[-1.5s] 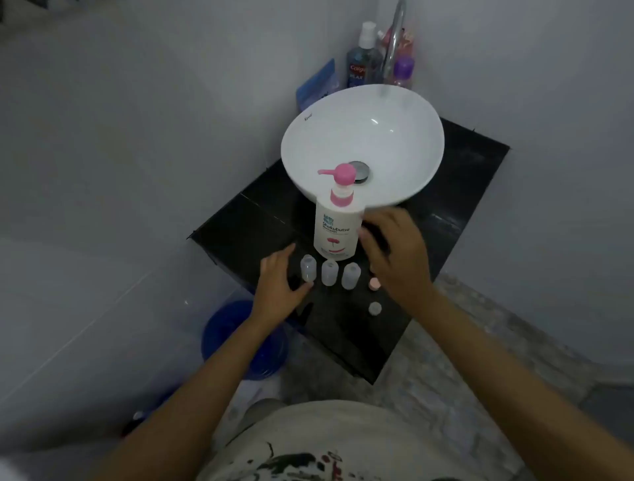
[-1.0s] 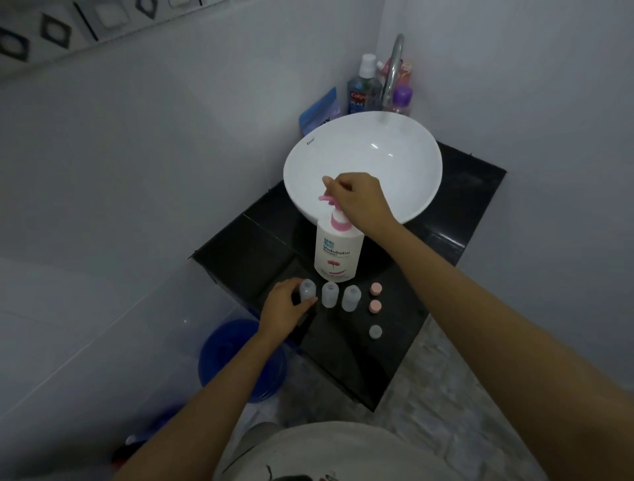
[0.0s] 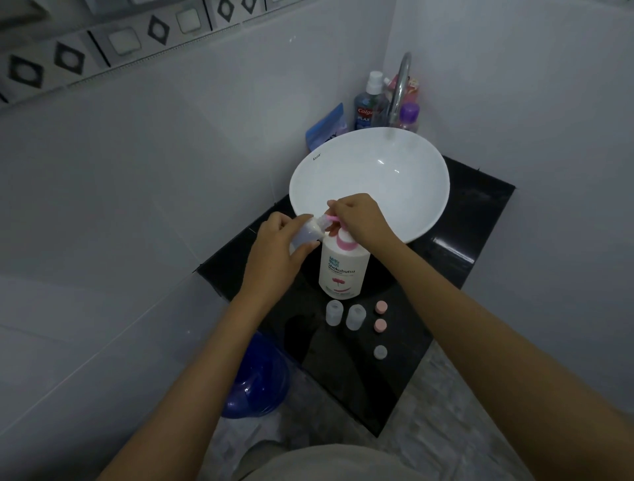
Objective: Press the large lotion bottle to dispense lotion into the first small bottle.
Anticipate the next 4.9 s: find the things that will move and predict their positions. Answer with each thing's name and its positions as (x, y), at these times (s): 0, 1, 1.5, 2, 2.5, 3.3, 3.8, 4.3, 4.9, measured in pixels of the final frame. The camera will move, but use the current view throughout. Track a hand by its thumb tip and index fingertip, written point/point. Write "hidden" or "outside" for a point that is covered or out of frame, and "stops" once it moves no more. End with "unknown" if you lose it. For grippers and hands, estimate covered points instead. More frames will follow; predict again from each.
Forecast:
left hand: (315, 237)/(306, 210) (314, 234)/(313, 215) (313, 236)/(313, 216) (313, 236)/(314, 216) stops

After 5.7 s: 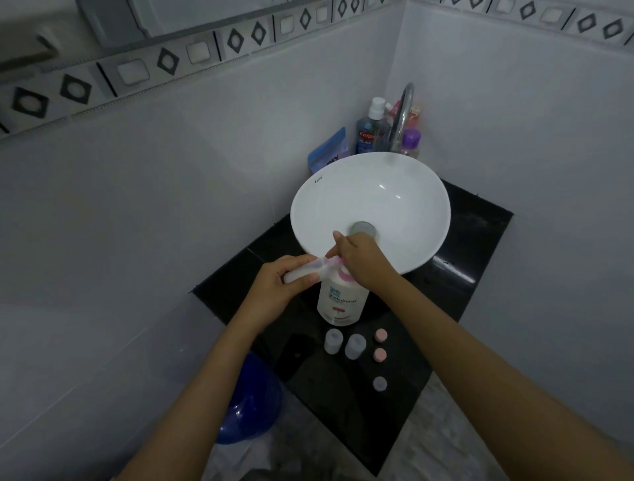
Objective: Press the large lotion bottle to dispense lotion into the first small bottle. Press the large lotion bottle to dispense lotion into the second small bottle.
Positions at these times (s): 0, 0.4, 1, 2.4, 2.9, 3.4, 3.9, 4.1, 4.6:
small translucent plastic bottle: (306, 270) (309, 274) (307, 287) hidden (306, 341) stops
small translucent plastic bottle: (333, 341) (333, 341) (333, 341) (330, 333) (311, 278) (313, 272) stops
left hand: (315, 274)/(320, 254) (320, 286)/(318, 256) (316, 298)/(312, 273) (339, 337)/(329, 319) (323, 282)/(320, 259) (326, 273)/(321, 251) stops
right hand: (339, 237)/(331, 249) (334, 232)/(333, 260) (337, 230)/(327, 257) (331, 222)/(328, 243) (337, 231)/(326, 253) (335, 226)/(324, 246) (333, 236)/(326, 258) (336, 230)/(323, 250) (335, 229)/(323, 249)

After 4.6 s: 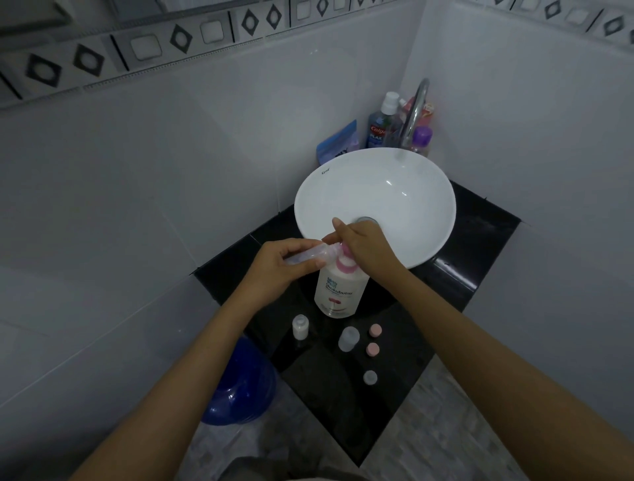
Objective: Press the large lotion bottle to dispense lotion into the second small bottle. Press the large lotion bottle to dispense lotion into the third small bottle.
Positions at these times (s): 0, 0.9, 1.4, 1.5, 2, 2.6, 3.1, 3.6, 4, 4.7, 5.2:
small translucent plastic bottle: (310, 255) (310, 259) (311, 259) (310, 258) (311, 259) (310, 256) (313, 259) (316, 267) (318, 306) (324, 333) (323, 332)
left hand: (323, 260)/(325, 240) (323, 265)/(324, 246) (323, 265)/(323, 245) (322, 264)/(323, 243) (322, 266)/(323, 246) (321, 262)/(323, 241) (324, 267)/(325, 246) (330, 275)/(328, 251) (325, 316)/(321, 290) (327, 333)/(329, 318) (359, 345)/(347, 317)
right hand: (336, 219)/(323, 238) (342, 227)/(335, 253) (344, 226)/(330, 246) (342, 225)/(330, 248) (342, 228)/(328, 244) stops

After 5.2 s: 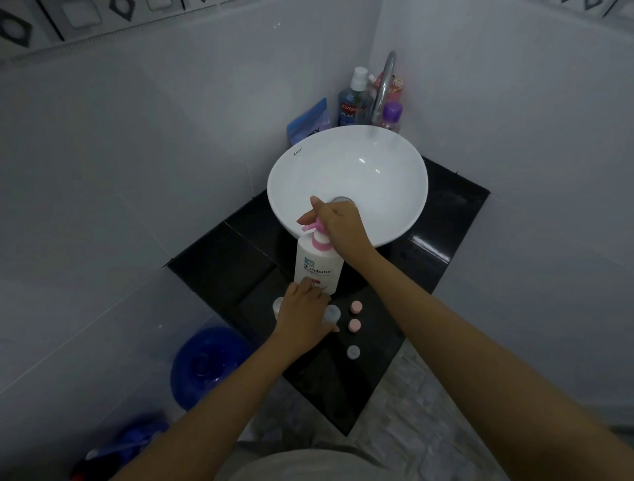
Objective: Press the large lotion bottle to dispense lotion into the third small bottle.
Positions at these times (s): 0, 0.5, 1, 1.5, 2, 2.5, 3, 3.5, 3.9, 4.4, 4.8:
small translucent plastic bottle: (331, 315) (322, 301) (281, 244) (281, 238) stops
left hand: (341, 322)/(327, 296) (335, 311)/(323, 291) (297, 247)/(295, 231) (298, 245)/(295, 221) (296, 243)/(295, 224) (297, 245)/(296, 226) (298, 246)/(296, 227) (298, 245)/(297, 227) (298, 241)/(297, 222) stops

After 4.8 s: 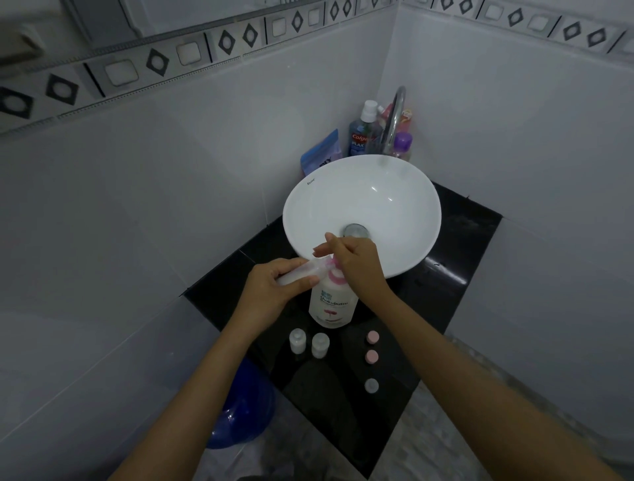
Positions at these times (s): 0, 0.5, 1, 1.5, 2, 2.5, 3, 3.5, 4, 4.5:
small translucent plastic bottle: (302, 272) (303, 273) (302, 275) (304, 273) (302, 271) (289, 272) (293, 278) (296, 280) (295, 295) (307, 311)
left hand: (313, 276)/(312, 257) (315, 278)/(314, 259) (315, 280)/(314, 260) (316, 277)/(314, 259) (312, 274)/(315, 256) (294, 272)/(297, 254) (301, 282)/(305, 264) (303, 284)/(306, 263) (303, 297)/(303, 279) (317, 314)/(318, 296)
right hand: (330, 235)/(317, 250) (331, 239)/(316, 254) (332, 239)/(316, 255) (335, 237)/(317, 254) (336, 230)/(319, 248) (334, 230)/(318, 247) (334, 228)/(317, 246) (340, 225)/(324, 243) (346, 229)/(330, 247) (377, 245)/(361, 253)

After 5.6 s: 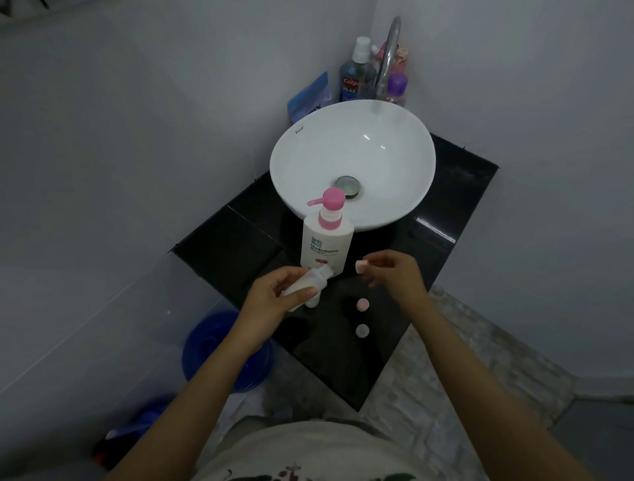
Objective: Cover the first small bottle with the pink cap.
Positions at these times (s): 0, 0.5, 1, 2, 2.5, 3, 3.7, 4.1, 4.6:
small translucent plastic bottle: (307, 284) (321, 297) (330, 310) (335, 318) (329, 313) (330, 317) (334, 320) (333, 319) (330, 314)
small pink cap: (362, 266) (357, 290) (369, 308) (375, 320) (366, 314) (370, 318) (373, 322) (371, 320) (368, 314)
left hand: (313, 287)/(314, 268) (330, 302)/(334, 282) (343, 315)/(348, 295) (350, 323)/(354, 301) (345, 317)/(348, 295) (345, 319)/(349, 299) (348, 321)/(352, 301) (348, 322)/(353, 302) (344, 316)/(349, 297)
right hand: (361, 267)/(363, 262) (362, 298)/(356, 278) (371, 312)/(365, 293) (375, 305)/(368, 308) (369, 300)/(370, 308) (372, 311)/(368, 306) (374, 299)/(369, 328) (373, 308)/(370, 320) (370, 302)/(366, 310)

